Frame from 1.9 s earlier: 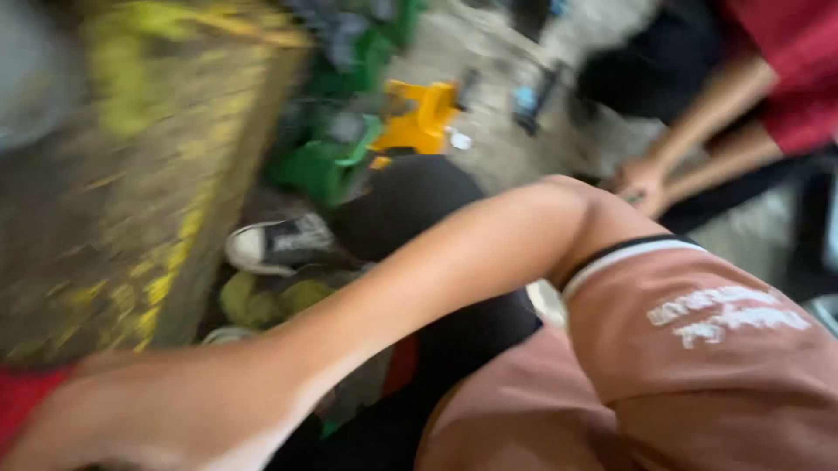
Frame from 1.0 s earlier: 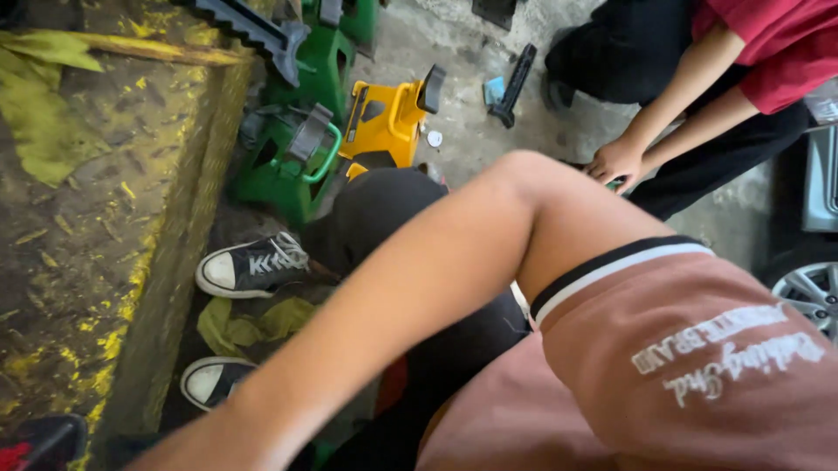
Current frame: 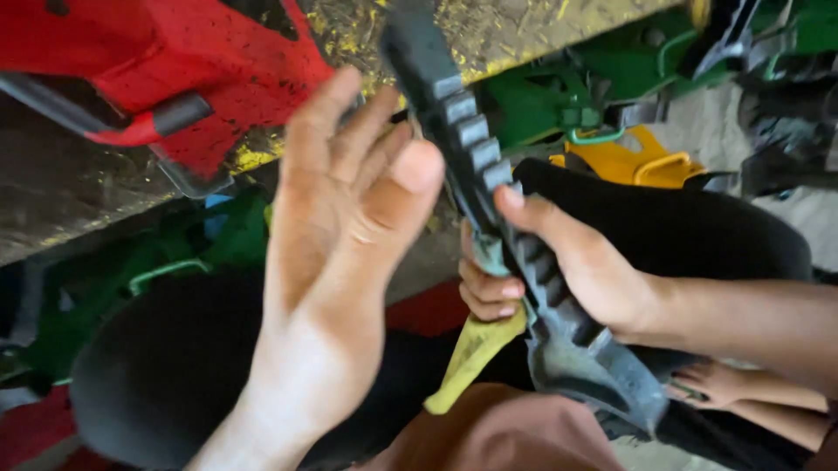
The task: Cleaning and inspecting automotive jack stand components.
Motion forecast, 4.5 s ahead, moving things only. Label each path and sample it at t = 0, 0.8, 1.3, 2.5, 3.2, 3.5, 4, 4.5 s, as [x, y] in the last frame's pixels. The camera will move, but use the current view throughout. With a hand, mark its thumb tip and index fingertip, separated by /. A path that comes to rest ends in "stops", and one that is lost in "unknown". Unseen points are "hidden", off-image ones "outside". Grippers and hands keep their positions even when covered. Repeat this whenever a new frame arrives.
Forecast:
dark gray toothed ratchet bar: [517, 235] [479, 212] [412, 202] [585, 238] [609, 219] [543, 300] [552, 189] [494, 127]
blue and yellow rag bunch: [484, 307] [435, 277] [577, 113] hidden outside [742, 257] [789, 33] outside
left hand: [423, 159]/[352, 69] [628, 346]/[598, 309] [525, 392]/[566, 309] [588, 369]/[578, 307] [505, 288]/[569, 231] [516, 322]/[536, 237] [444, 276]/[431, 177] [425, 216]/[440, 126]
right hand: [500, 202]/[495, 270] [469, 165]/[471, 237] [589, 194]/[562, 231] unknown

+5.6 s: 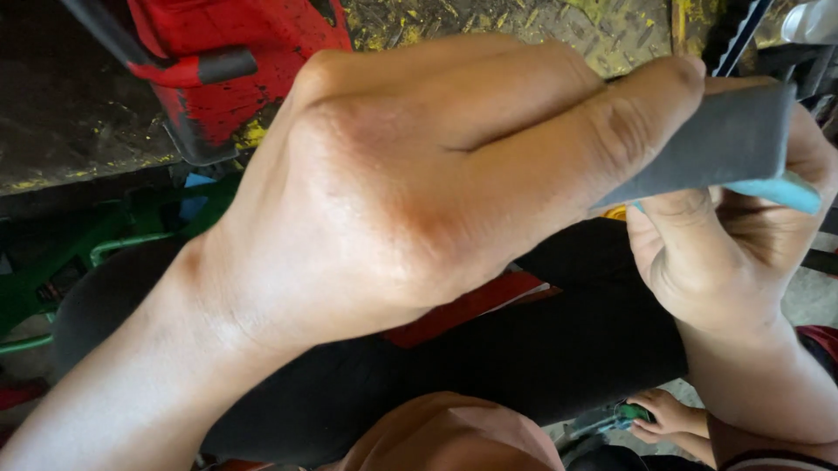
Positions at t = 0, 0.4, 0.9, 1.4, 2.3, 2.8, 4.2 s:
dark gray toothed ratchet bar: [714, 141] [696, 148] [602, 211] [533, 257] [541, 249] [539, 135] [604, 258]
blue and yellow rag bunch: [773, 191] [743, 176] [656, 207] [586, 160] [569, 171] [589, 191] [535, 184]
left hand: [492, 189]/[584, 88] [529, 182]/[636, 90] [544, 214]/[622, 139] [502, 280]/[545, 201] [522, 276]/[547, 204] [510, 245]/[575, 179] [565, 243]/[602, 181]
right hand: [654, 177]/[672, 126] [638, 165]/[651, 114] [599, 192]/[592, 150] [651, 213]/[555, 118] [564, 192]/[562, 155] [592, 214]/[577, 172] [542, 205]/[516, 164]

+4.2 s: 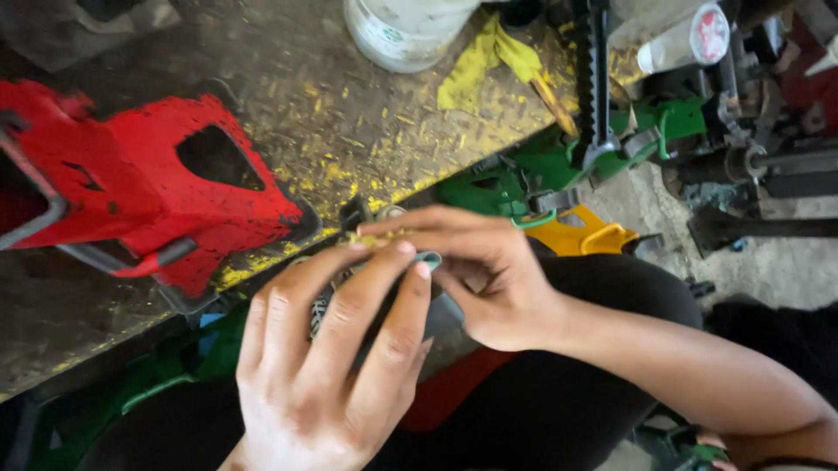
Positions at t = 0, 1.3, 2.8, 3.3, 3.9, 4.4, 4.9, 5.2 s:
dark gray toothed ratchet bar: [439, 311] [384, 303] [402, 312] [407, 303] [376, 283] [373, 238] [400, 233] [401, 190]
blue and yellow rag bunch: [412, 255] [365, 211] [367, 219] [384, 228] [412, 315] [429, 242] [412, 205] [412, 213]
left hand: [415, 306]/[415, 261] [511, 382]/[510, 370] [493, 425]/[509, 389] [499, 416]/[515, 382] [484, 407]/[502, 382] [454, 387]/[491, 343] [443, 233]/[422, 161] [432, 188]/[428, 151]
right hand: [430, 266]/[385, 250] [386, 206]/[369, 191] [372, 222]/[354, 220] [396, 241]/[377, 238] [421, 319]/[399, 317] [440, 284]/[417, 264] [394, 243]/[400, 201] [404, 221]/[407, 186]

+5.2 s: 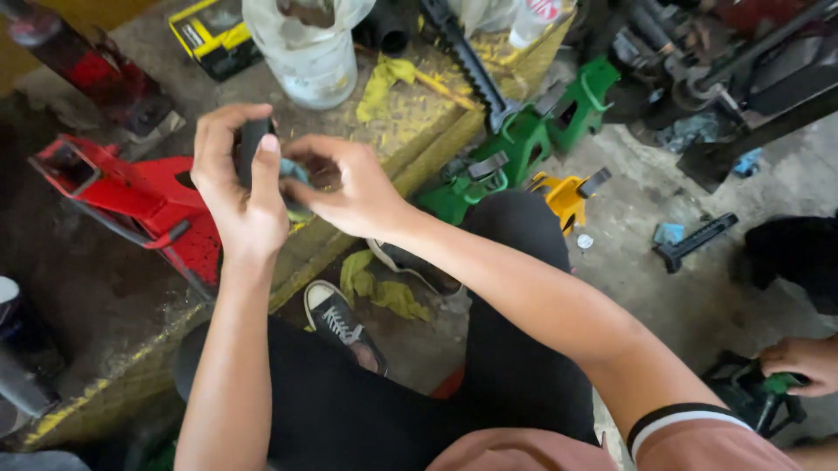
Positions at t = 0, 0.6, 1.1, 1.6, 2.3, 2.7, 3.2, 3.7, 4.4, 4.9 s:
dark gray toothed ratchet bar: [251, 150] [263, 160] [278, 134] [268, 111] [268, 81] [275, 98] [316, 139] [298, 131] [317, 181] [310, 195]
blue and yellow rag bunch: [293, 177] [305, 167] [340, 159] [344, 133] [345, 141] [355, 136] [352, 124] [375, 105] [334, 126] [325, 155]
left hand: [268, 143]/[262, 125] [288, 153]/[274, 124] [300, 116]/[280, 93] [281, 92]/[256, 80] [271, 87]/[252, 77] [294, 108]/[268, 79] [358, 152]/[282, 79] [354, 137]/[287, 93] [367, 190]/[294, 167] [331, 200]/[303, 169]
right hand: [288, 183]/[282, 160] [287, 180]/[287, 151] [316, 158]/[326, 144] [328, 146]/[337, 128] [347, 148]/[347, 127] [354, 142]/[354, 128] [354, 139]/[358, 125] [385, 134]/[395, 108] [346, 131]/[349, 121] [337, 166]/[339, 149]

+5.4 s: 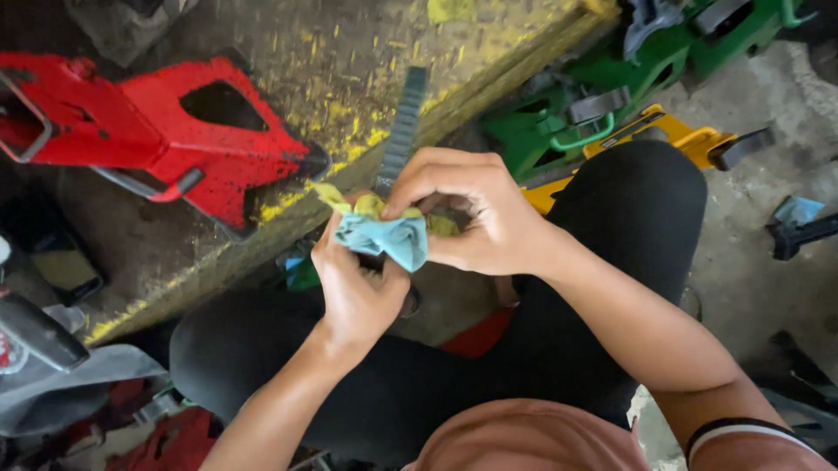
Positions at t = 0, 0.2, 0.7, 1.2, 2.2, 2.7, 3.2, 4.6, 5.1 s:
dark gray toothed ratchet bar: [395, 157] [392, 156] [385, 155] [379, 155] [399, 159] [387, 179] [382, 176] [384, 172] [362, 125]
blue and yellow rag bunch: [382, 233] [372, 233] [372, 206] [361, 229] [390, 211] [399, 79] [403, 94] [436, 35] [465, 9]
left hand: [400, 238]/[386, 208] [401, 240]/[380, 214] [396, 236]/[366, 197] [403, 241]/[364, 191] [383, 241]/[341, 165] [386, 236]/[346, 160] [382, 238]/[345, 159] [376, 241]/[368, 210] [326, 182]/[302, 153]
right hand: [402, 242]/[390, 213] [390, 243]/[381, 210] [395, 231]/[381, 202] [396, 237]/[369, 210] [443, 204]/[388, 193] [423, 81]/[413, 67] [425, 94]/[413, 83] [463, 28]/[466, 23] unknown

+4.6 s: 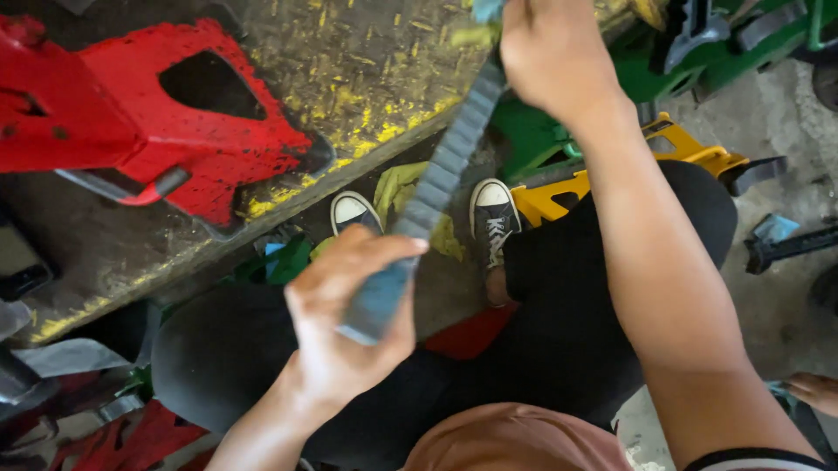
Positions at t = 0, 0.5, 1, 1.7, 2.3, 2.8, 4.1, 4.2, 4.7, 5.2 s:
dark gray toothed ratchet bar: [432, 196] [419, 141] [450, 98] [450, 94] [461, 100] [463, 90] [472, 166] [464, 152] [462, 147] [455, 116]
blue and yellow rag bunch: [482, 16] outside outside outside [513, 50] [493, 34] [536, 110] [536, 96] [501, 118] [515, 117]
left hand: [410, 276]/[412, 245] [367, 210]/[340, 169] [389, 158]/[363, 118] [428, 155]/[401, 106] [439, 142]/[420, 101] [447, 122]/[433, 89] [430, 64]/[473, 60] [423, 68]/[467, 59] [415, 76]/[472, 59] [394, 74]/[457, 55]

